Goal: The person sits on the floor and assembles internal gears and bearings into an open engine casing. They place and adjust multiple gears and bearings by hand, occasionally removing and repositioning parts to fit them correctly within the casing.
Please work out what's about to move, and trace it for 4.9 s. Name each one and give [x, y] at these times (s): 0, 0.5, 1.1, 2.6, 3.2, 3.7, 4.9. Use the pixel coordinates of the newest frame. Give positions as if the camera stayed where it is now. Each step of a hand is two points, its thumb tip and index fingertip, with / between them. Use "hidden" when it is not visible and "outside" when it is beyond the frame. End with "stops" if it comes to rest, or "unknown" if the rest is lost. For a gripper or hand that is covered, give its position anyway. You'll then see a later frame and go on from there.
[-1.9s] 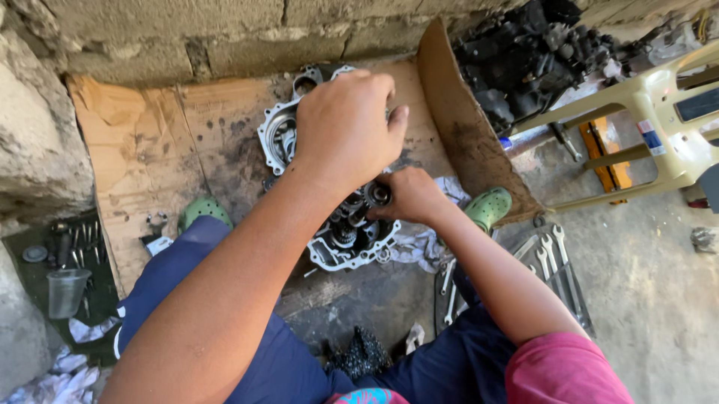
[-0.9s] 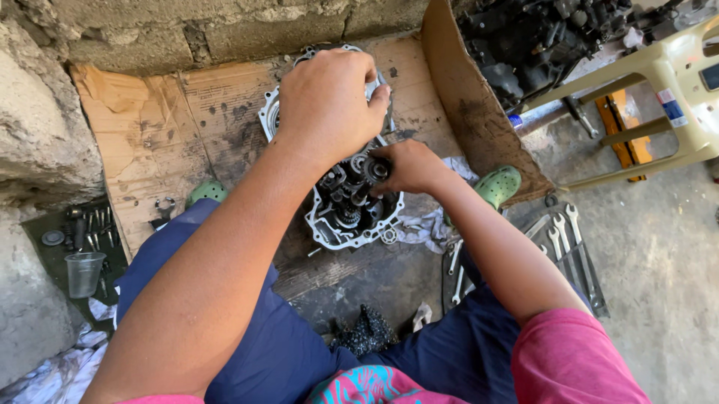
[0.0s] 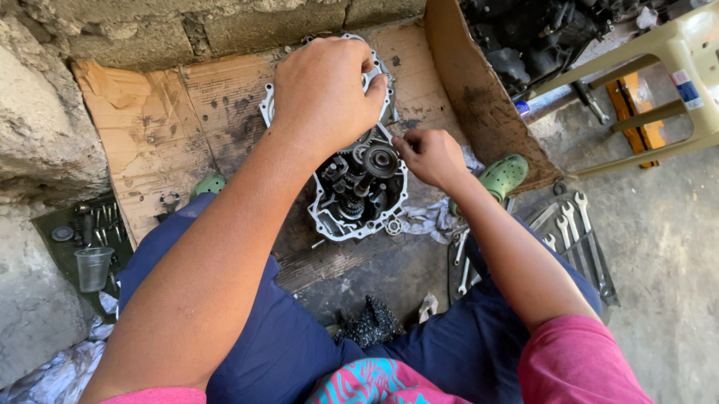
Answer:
small toothed gear on a short shaft: [381, 160] [412, 147] [394, 146] [479, 139] [417, 168] stops
left hand: [382, 80]/[364, 73] [425, 70]/[408, 66] [406, 74]/[392, 71] [448, 121]/[439, 111] [437, 122]/[426, 114] [434, 113]/[423, 105] [430, 112]/[418, 102]
right hand: [396, 145]/[406, 149] [403, 158]/[404, 129] [381, 162]/[385, 127] [490, 118]/[471, 123] [421, 155]/[416, 158] [420, 158]/[415, 162] [417, 184]/[413, 156]

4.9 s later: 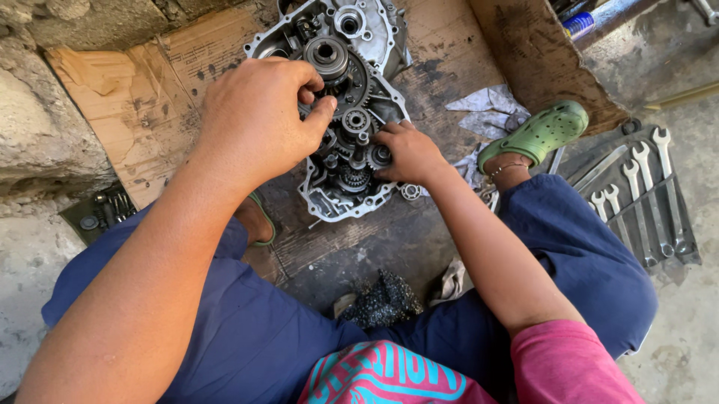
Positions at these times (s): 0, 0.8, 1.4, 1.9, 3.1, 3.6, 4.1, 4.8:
small toothed gear on a short shaft: [381, 155] [383, 157] [394, 151] [390, 148] stops
long geared transmission shaft: [356, 164] [351, 153] [339, 143] [337, 145] [360, 142] [363, 141] [365, 136] [349, 147]
small metal bearing ring: hidden hidden hidden hidden [374, 124] [372, 119] [415, 79] [589, 41]
left hand: [330, 105]/[315, 90] [385, 136]/[377, 130] [377, 170]/[369, 145] [375, 165]/[362, 145] [377, 142]/[368, 115] [375, 136]/[369, 108] [419, 101]/[399, 66] [406, 100]/[371, 126]
right hand: [381, 175]/[374, 139] [383, 179]/[378, 138] [393, 173]/[392, 133] [395, 170]/[389, 130] [398, 167]/[388, 127] [398, 165]/[386, 126] [428, 77]/[416, 79] [603, 38]/[580, 51]

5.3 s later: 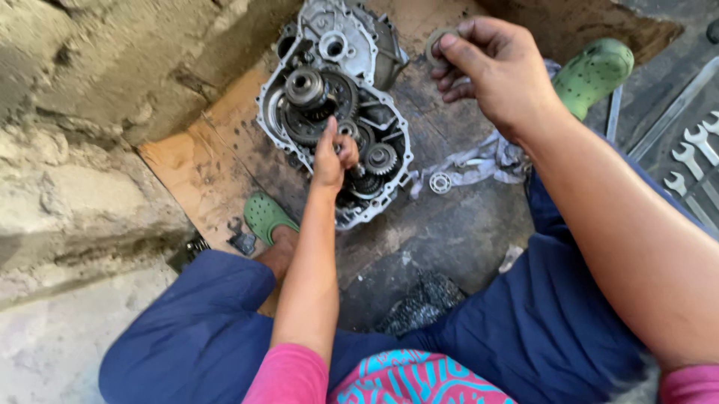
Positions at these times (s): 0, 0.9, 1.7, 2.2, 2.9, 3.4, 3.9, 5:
small metal bearing ring: [442, 47] [380, 156] [380, 159] [380, 157] [382, 157] [380, 155] hidden [382, 156]
left hand: [327, 109]/[339, 150] [334, 120]/[353, 152] [334, 124]/[348, 157] [349, 119]/[354, 153] [343, 122]/[352, 153] [340, 119]/[352, 151] [346, 113]/[357, 143] [327, 128]/[349, 150]
right hand: [446, 43]/[441, 53] [378, 177]/[386, 143] [379, 179]/[385, 148] [377, 176]/[393, 146] [387, 169]/[400, 148] [387, 176]/[386, 142] [388, 156]/[399, 154] [380, 164]/[388, 141]

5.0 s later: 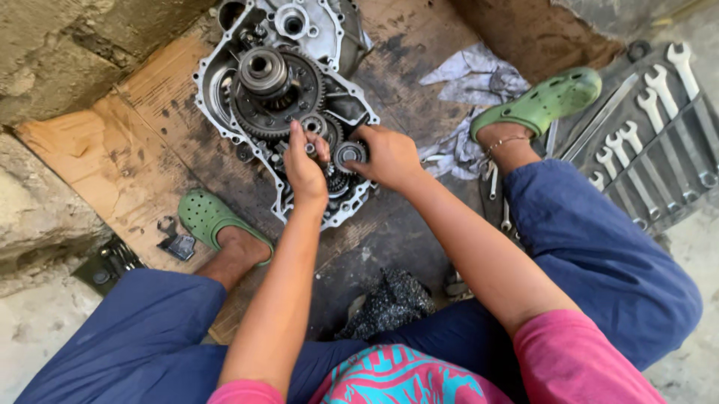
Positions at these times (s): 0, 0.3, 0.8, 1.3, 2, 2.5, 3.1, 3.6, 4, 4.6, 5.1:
left hand: [289, 120]/[313, 147] [314, 115]/[314, 152] [330, 122]/[309, 155] [307, 95]/[317, 132] [305, 103]/[316, 133] [332, 127]/[313, 158] [304, 138]/[324, 167] [342, 151]/[314, 175] [305, 132]/[319, 163] [304, 130]/[318, 148] [321, 119]/[307, 149]
right hand: [348, 164]/[356, 138] [346, 166]/[351, 142] [348, 166]/[350, 139] [343, 164]/[362, 138] [341, 159]/[356, 136] [347, 165]/[359, 142] [349, 168]/[370, 151] [351, 165]/[362, 144] [352, 167]/[362, 148] [346, 162]/[361, 144] [347, 163]/[355, 138]

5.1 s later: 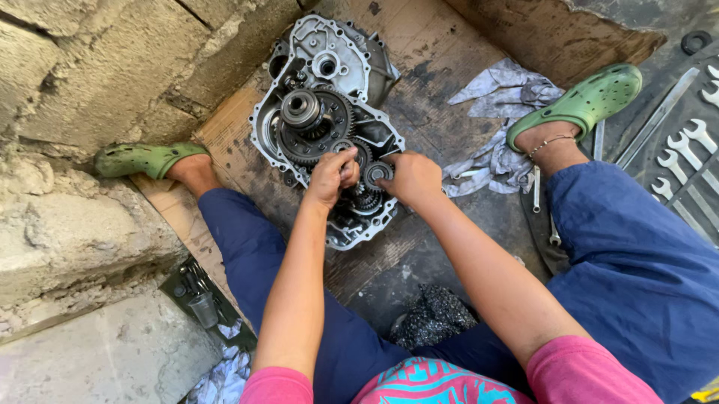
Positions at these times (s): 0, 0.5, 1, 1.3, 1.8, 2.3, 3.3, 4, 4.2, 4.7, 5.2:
small metal bearing ring: [379, 174] [378, 174] [378, 174] [379, 174] [379, 174] [378, 174] [378, 164] [377, 151] [372, 156] [379, 158] [371, 168]
left hand: [352, 148]/[341, 175] [336, 139]/[346, 167] [335, 139]/[343, 165] [324, 145]/[341, 162] [339, 148]/[341, 175] [339, 146]/[341, 173] [345, 139]/[343, 165] stops
right hand: [378, 185]/[385, 162] [376, 185]/[397, 169] [376, 186]/[398, 170] [377, 183]/[398, 169] [379, 185]/[394, 165] [378, 185]/[394, 162] [376, 162]/[387, 177] [365, 163]/[369, 148] [365, 168]/[375, 153] [375, 169]/[385, 153] [369, 180]/[375, 163]

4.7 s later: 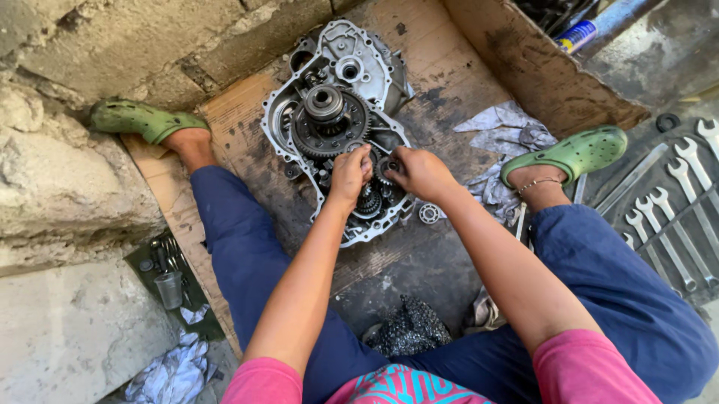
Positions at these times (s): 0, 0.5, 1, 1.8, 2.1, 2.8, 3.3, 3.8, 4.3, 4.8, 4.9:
small metal bearing ring: [392, 167] [383, 174] hidden hidden hidden hidden [495, 94] hidden hidden hidden hidden
left hand: [367, 142]/[364, 167] [367, 141]/[363, 167] [353, 132]/[358, 153] [343, 141]/[361, 162] [362, 139]/[357, 163] [359, 162]/[363, 165] [343, 133]/[358, 157] [334, 129]/[351, 164] [352, 128]/[352, 167] [348, 134]/[357, 155] [347, 128]/[353, 158]
right hand: [386, 176]/[398, 163] [379, 186]/[388, 171] [378, 185]/[386, 171] [378, 186]/[385, 169] [376, 184]/[384, 170] [398, 179]/[405, 153] [458, 96]/[482, 87] [419, 73]/[435, 71] [382, 179]/[390, 160] [380, 185]/[393, 172] [380, 186]/[392, 172]

